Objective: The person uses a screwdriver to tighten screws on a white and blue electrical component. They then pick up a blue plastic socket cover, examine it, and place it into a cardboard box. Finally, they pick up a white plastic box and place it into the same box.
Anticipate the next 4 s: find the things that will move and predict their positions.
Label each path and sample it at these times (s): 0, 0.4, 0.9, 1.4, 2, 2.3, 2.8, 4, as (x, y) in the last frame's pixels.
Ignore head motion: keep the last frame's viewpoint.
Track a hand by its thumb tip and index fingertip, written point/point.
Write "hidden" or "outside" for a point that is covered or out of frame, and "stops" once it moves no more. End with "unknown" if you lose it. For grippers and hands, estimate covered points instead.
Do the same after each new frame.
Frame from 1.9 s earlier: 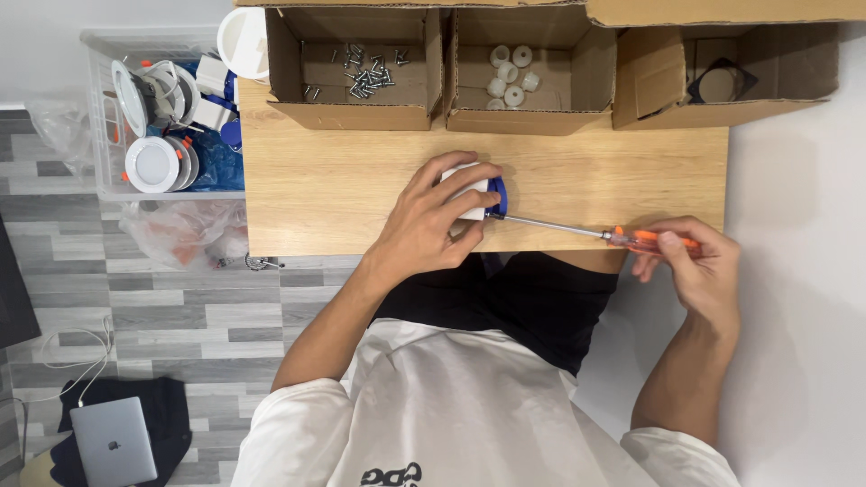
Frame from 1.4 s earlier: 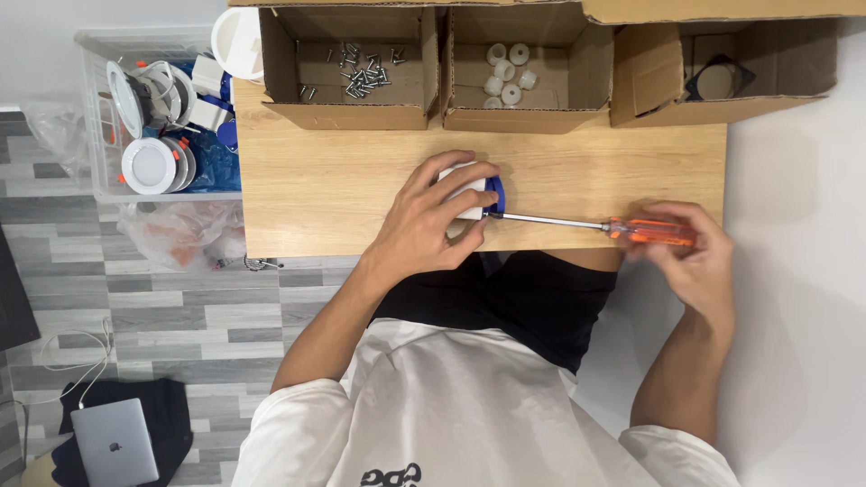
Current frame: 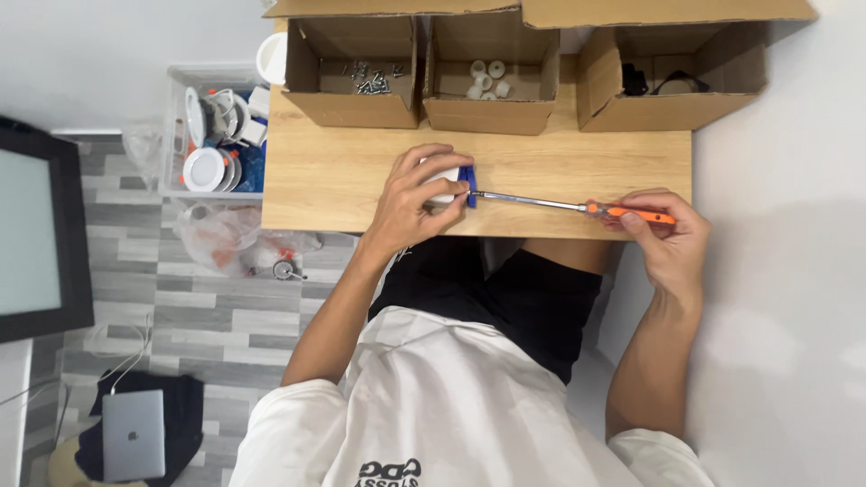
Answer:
orange-handled screwdriver: (586, 207) (592, 184) (588, 178) (561, 182) (556, 177) stops
white plastic socket housing: (444, 185) (436, 174) (436, 174) (437, 168) (440, 157) (433, 146) (422, 141) (422, 141)
blue socket with flip cover: (468, 185) (461, 182) (461, 182) (459, 177) (466, 165) (472, 167) (473, 192) (436, 231)
black rubber gasket: hidden hidden hidden hidden hidden (464, 158) (468, 183) (450, 235)
left hand: (470, 201)/(470, 199) (423, 160)/(420, 158) (368, 84)/(349, 95) (449, 206)/(436, 172) (451, 197)/(440, 173) (440, 188)/(432, 169) (413, 228)/(401, 215) (408, 235)/(441, 226)
right hand: (617, 219)/(626, 208) (636, 196)/(643, 192) (627, 192)/(638, 187) (577, 204)/(592, 192) (466, 204)/(466, 140) (468, 204)/(474, 152) (462, 219)/(483, 167) (475, 245)/(463, 251)

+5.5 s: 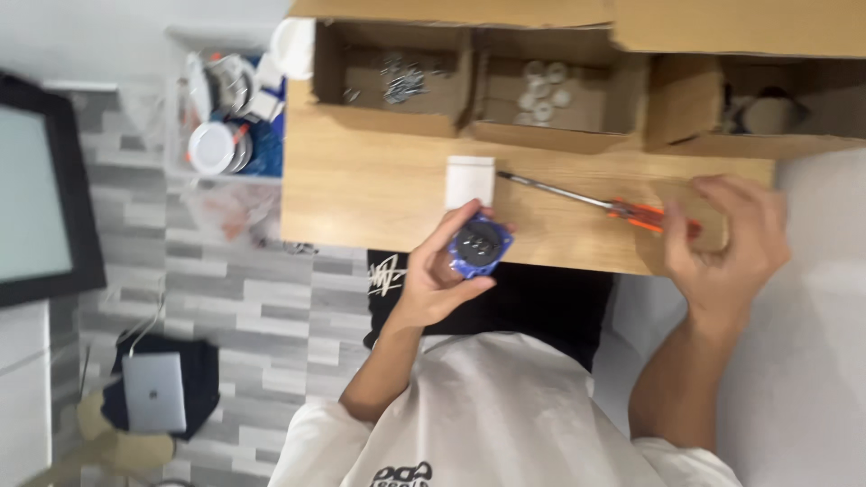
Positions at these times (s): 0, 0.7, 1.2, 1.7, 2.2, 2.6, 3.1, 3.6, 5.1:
orange-handled screwdriver: (606, 206) (610, 239) (551, 278) (538, 280) (521, 289) (527, 287) (525, 282) (520, 272) (510, 271)
blue socket with flip cover: (479, 245) (479, 239) (492, 203) (494, 207) (487, 208) (490, 209) (486, 204) stops
left hand: (493, 290)/(481, 211) (522, 282)/(477, 228) (518, 219)/(509, 180) (506, 219)/(508, 183) (503, 216)/(499, 191) (505, 212)/(505, 188) (497, 213)/(497, 181) stops
right hand: (683, 199)/(701, 199) (625, 269)/(631, 250) (560, 318)/(558, 275) (553, 323)/(544, 279) (537, 329)/(524, 287) (551, 330)/(533, 289) (544, 325)/(530, 286) (530, 321)/(527, 278) (527, 322)/(519, 279)

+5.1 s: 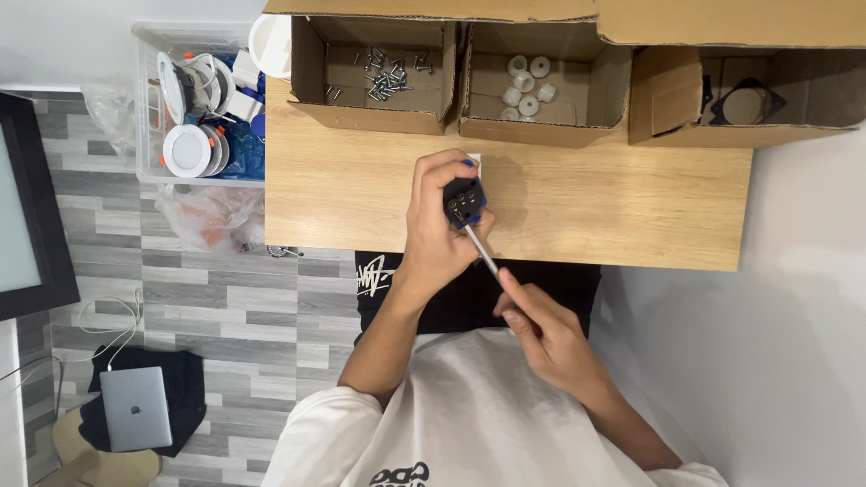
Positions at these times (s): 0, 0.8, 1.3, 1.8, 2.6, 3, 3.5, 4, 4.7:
orange-handled screwdriver: (495, 271) (514, 258) hidden hidden (602, 223) stops
blue socket with flip cover: (464, 200) (404, 191) (366, 193) (413, 206) (639, 164) outside outside outside outside
left hand: (476, 209)/(476, 175) (438, 194)/(399, 164) (412, 217)/(352, 160) (454, 257)/(397, 190) (588, 284)/(569, 7) outside outside outside/(694, 4) outside
right hand: (515, 321)/(505, 278) (536, 303)/(526, 261) unknown

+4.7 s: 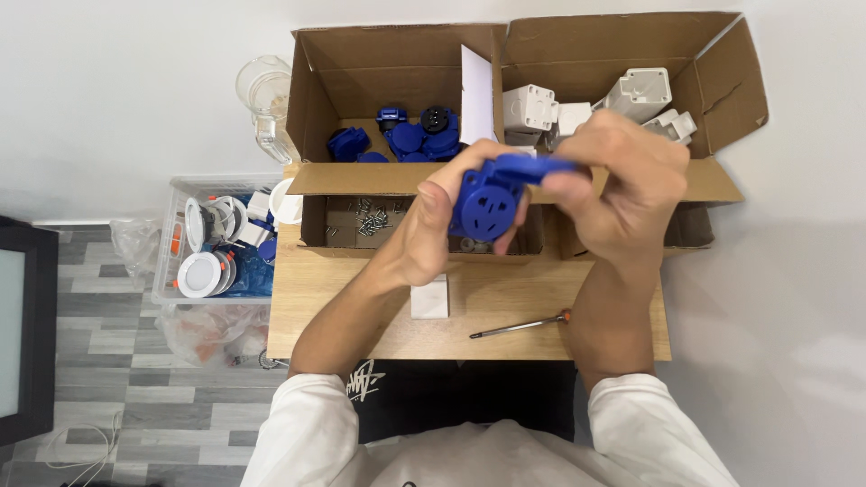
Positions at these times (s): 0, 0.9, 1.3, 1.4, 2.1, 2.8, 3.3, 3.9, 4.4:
blue socket with flip cover: (490, 202) (487, 184) (489, 189) (491, 183) (499, 177) (493, 165) (504, 149) (508, 167) (505, 155)
left hand: (426, 200)/(531, 184) (492, 210)/(518, 121) (531, 241)/(513, 134) (528, 239)/(503, 136) (504, 229)/(499, 176) (495, 201)/(477, 151) (477, 172)/(490, 151) (511, 226)/(490, 155) (501, 204)/(485, 147)
right hand: (540, 196)/(555, 175) (491, 238)/(520, 173) (519, 196)/(515, 158) (528, 191)/(526, 159) (515, 222)/(522, 142) (522, 205)/(535, 126) (513, 198)/(533, 114) (511, 210)/(547, 129) (501, 193)/(548, 136)

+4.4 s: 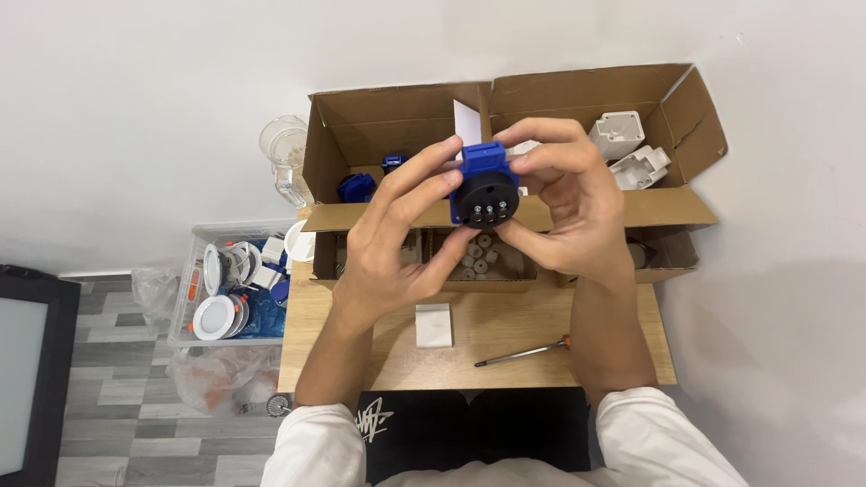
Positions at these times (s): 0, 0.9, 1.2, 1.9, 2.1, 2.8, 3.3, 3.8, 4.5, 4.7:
blue socket with flip cover: (484, 187) (485, 201) (481, 201) (473, 226) (476, 204) (460, 182) (463, 181) (417, 150) (393, 172) (393, 172)
left hand: (484, 227)/(463, 178) (498, 248)/(486, 197) (491, 249)/(479, 204) (430, 222)/(425, 195) (472, 247)/(453, 207) (449, 212)/(443, 154) (452, 207)/(445, 146) (438, 186)/(410, 122) (389, 216)/(393, 184) (348, 248)/(347, 210)
right hand: (486, 220)/(520, 170) (460, 253)/(486, 150) (466, 253)/(482, 157) (471, 266)/(457, 196) (470, 259)/(483, 158) (464, 208)/(475, 163) (460, 213)/(487, 186) (443, 223)/(459, 193) (433, 347)/(416, 334) (427, 334)/(419, 324)

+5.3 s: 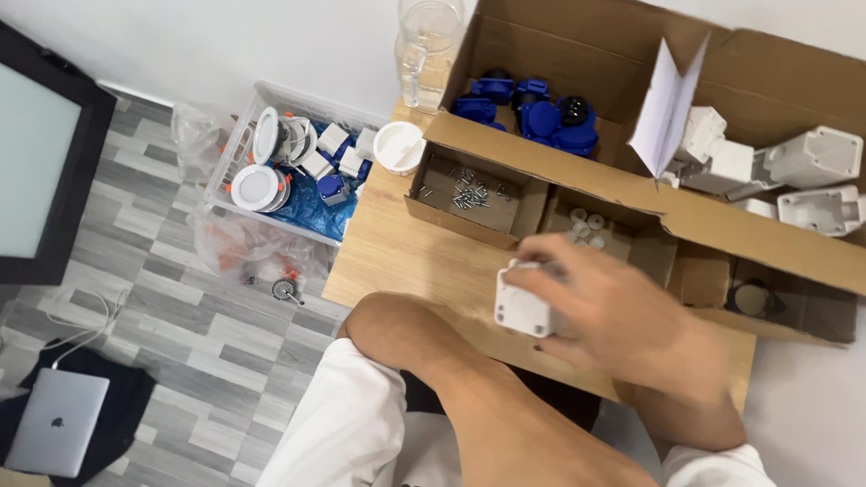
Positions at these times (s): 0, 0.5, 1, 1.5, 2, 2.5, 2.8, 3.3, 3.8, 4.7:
white plastic socket housing: (528, 300) (798, 305) (742, 269) (777, 224) (761, 193) (758, 235) (728, 195) (729, 197) (728, 207) (686, 167)
left hand: (499, 324)/(501, 221) (702, 469)/(729, 259) (715, 333)/(765, 201) (751, 331)/(801, 200) (744, 274)/(798, 172) (758, 315)/(786, 147) (717, 266)/(775, 168) (711, 299)/(772, 169) (703, 269)/(759, 193) (645, 208)/(701, 123)
right hand: (549, 346)/(512, 286) (754, 374)/outside (683, 378)/(865, 306) (749, 299)/(830, 190) (783, 330)/(854, 128) (707, 267)/(860, 199) (651, 275)/(827, 131) (682, 253)/(811, 165) (699, 321)/(833, 136) (667, 249)/(739, 131)

